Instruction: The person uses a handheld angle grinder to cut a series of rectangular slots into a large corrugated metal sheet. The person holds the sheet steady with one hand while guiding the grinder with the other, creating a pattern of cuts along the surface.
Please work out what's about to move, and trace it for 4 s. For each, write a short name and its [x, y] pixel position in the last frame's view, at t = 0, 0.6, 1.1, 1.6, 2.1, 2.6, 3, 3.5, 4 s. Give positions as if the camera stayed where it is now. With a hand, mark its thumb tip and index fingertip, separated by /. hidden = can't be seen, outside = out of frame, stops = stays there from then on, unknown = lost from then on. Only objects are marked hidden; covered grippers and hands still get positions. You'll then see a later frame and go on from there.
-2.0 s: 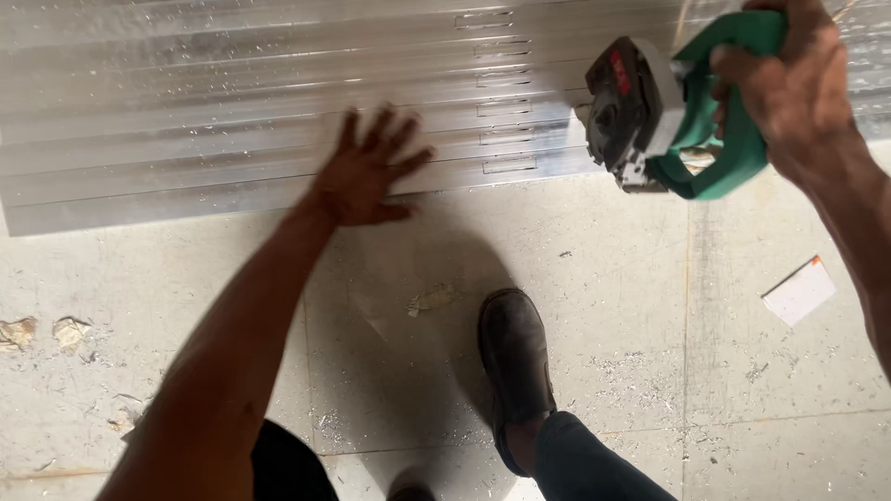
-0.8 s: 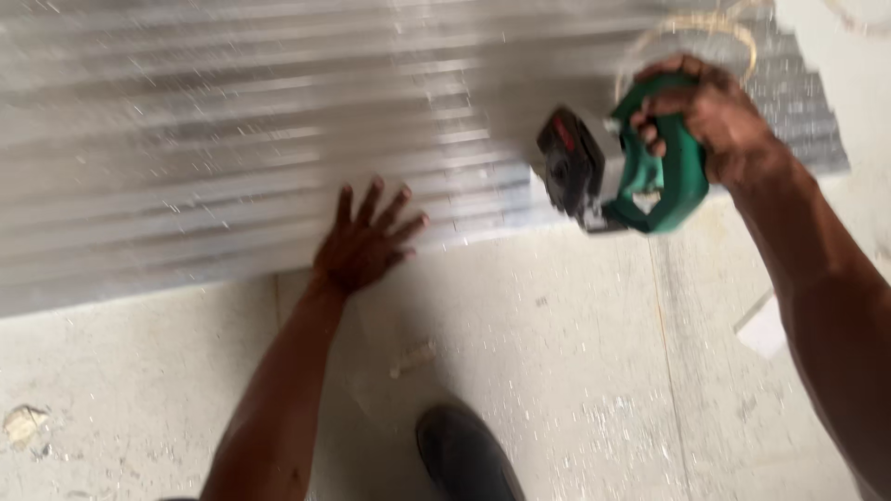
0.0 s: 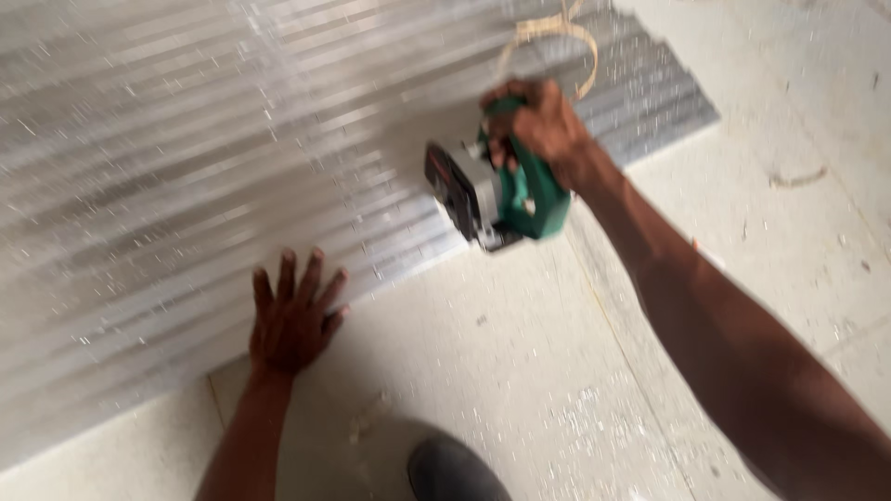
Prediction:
green handheld power cutter: [497, 184] [496, 199] [502, 201] [488, 185] [492, 165] [488, 150] [479, 242] [507, 152] [499, 150]
left hand: [346, 311]/[341, 271] [347, 318]/[342, 279] [346, 313]/[344, 275] [278, 255]/[245, 206] [288, 270]/[252, 220] [348, 298]/[324, 256] [344, 290]/[319, 249] [315, 304]/[279, 263] [322, 314]/[292, 272]
right hand: [497, 123]/[485, 109] [491, 143]/[482, 127] [505, 146]/[489, 130] [482, 112]/[466, 104] [487, 95]/[475, 92] [478, 83]/[467, 73] [482, 185]/[468, 175] [503, 87]/[492, 85] [495, 79]/[484, 76]

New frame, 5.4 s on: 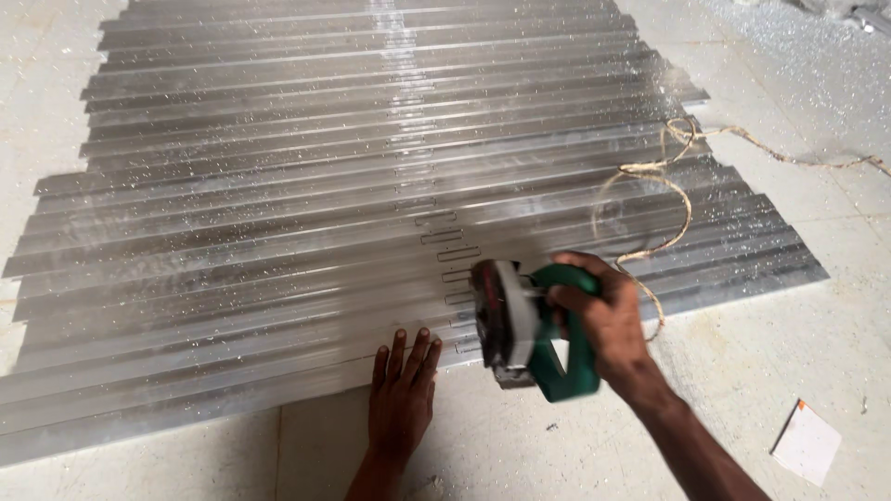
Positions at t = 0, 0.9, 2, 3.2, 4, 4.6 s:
green handheld power cutter: [535, 326] [531, 300] [531, 248] [516, 309] [493, 317] [487, 324]
left hand: [432, 378]/[437, 341] [444, 361]/[435, 329] [464, 264]/[448, 227] [434, 382]/[414, 355] [427, 366]/[411, 335] [427, 365]/[411, 333]
right hand: [556, 295]/[553, 263] [545, 232]/[525, 233] [537, 198]/[523, 186] [523, 265]/[520, 243] [507, 288]/[505, 264] [507, 303]/[507, 279]

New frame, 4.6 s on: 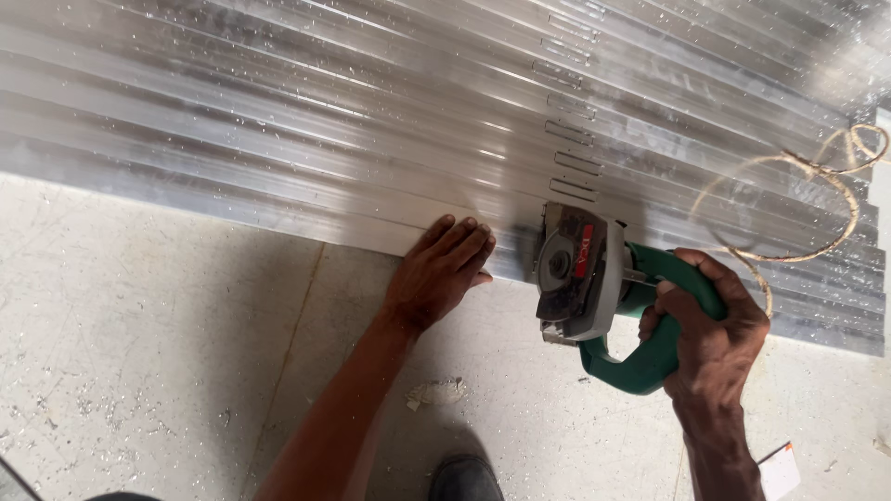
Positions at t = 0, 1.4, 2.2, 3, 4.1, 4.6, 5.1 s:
green handheld power cutter: [615, 291] [615, 291] [672, 306] [670, 305] [685, 295] [678, 278] [676, 278]
right hand: [665, 287]/[674, 258] [659, 299]/[665, 268] [724, 306]/[730, 275] [721, 313]/[724, 278] [742, 294]/[744, 262] [732, 278]/[737, 245] [727, 281]/[730, 248]

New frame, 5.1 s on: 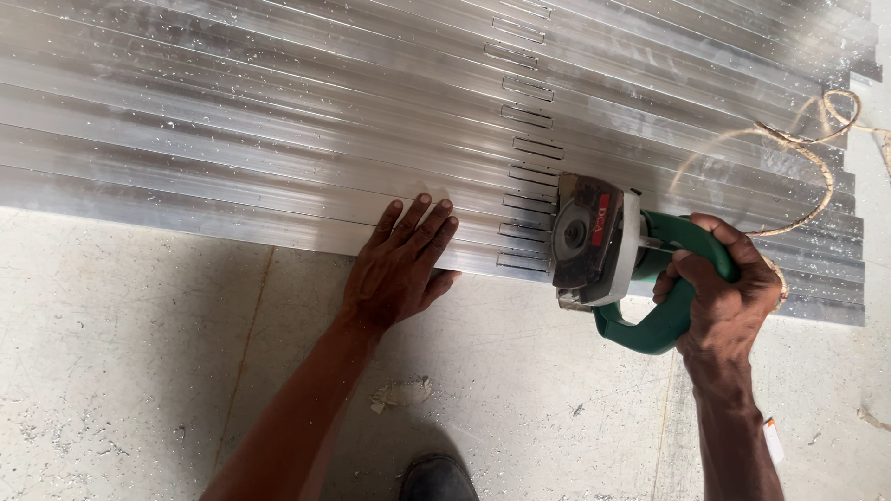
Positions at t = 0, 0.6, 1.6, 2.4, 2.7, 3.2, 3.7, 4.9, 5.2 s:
green handheld power cutter: [635, 257] [637, 256] [578, 250] [579, 252] [591, 246] [591, 219] [588, 220] [645, 226] [645, 229]
right hand: [683, 257]/[685, 224] [687, 254]/[690, 219] [625, 252]/[630, 215] [624, 255]/[630, 218] [643, 244]/[649, 209] [643, 209]/[645, 175] [634, 215]/[640, 178] [700, 221]/[702, 184] [697, 225]/[703, 189]

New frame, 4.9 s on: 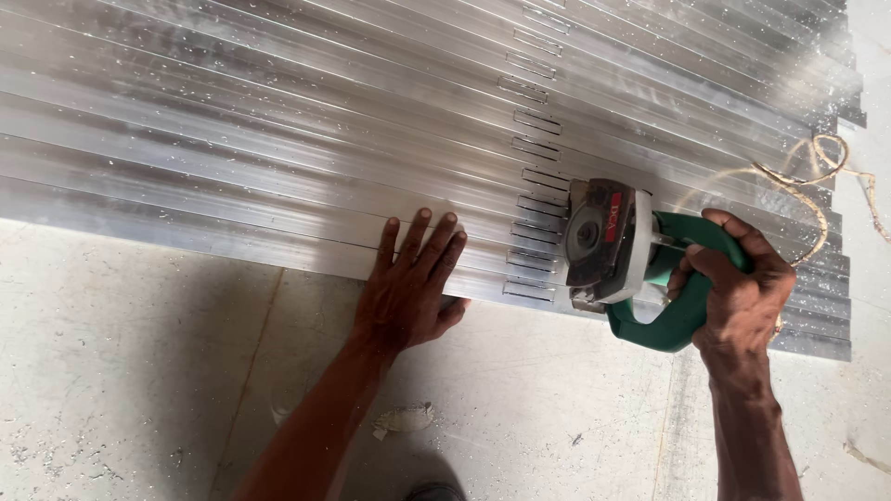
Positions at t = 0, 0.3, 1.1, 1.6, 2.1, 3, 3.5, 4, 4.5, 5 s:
green handheld power cutter: [647, 257] [647, 261] [646, 259] [662, 251] [654, 240] [659, 236] [658, 238] [626, 225] [611, 224] [611, 224]
left hand: [467, 299]/[459, 232] [467, 301]/[460, 233] [465, 301]/[459, 231] [465, 299]/[458, 230] [469, 251]/[452, 179] [460, 249]/[450, 176] [459, 248]/[449, 174] [463, 248]/[453, 175] stops
right hand: [700, 255]/[701, 220] [697, 258]/[701, 225] [696, 259]/[699, 228] [719, 249]/[716, 216] [713, 231]/[707, 202] [713, 231]/[714, 198] [712, 234]/[713, 201] [684, 215]/[684, 180] [661, 221]/[668, 180] [659, 222]/[667, 184]

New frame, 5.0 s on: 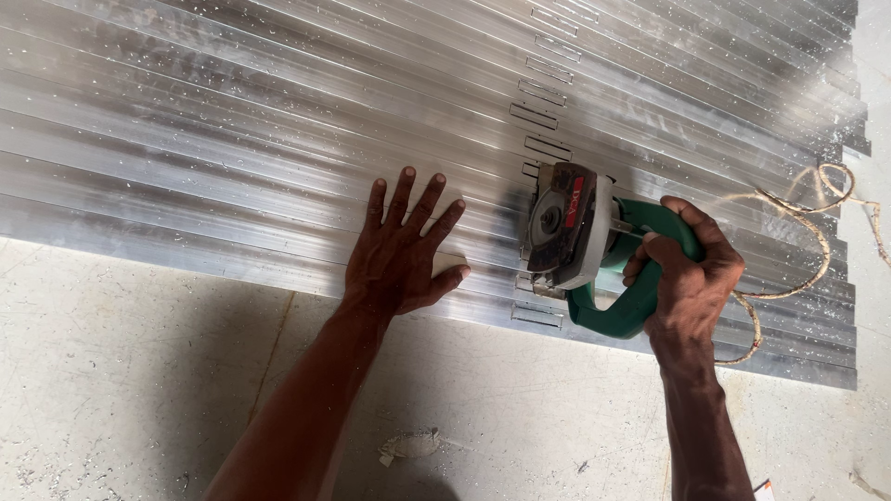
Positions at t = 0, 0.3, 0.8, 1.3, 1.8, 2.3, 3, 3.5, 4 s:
green handheld power cutter: [607, 245] [608, 246] [626, 222] [615, 217] [614, 219] [652, 225] [662, 234] [658, 236] [670, 224]
right hand: [653, 242]/[659, 207] [654, 245]/[660, 209] [680, 210]/[678, 176] [664, 208]/[664, 176] [660, 211]/[664, 176] [717, 210]/[702, 191] [716, 228]/[714, 196] [709, 231]/[711, 198] [733, 213]/[728, 182]

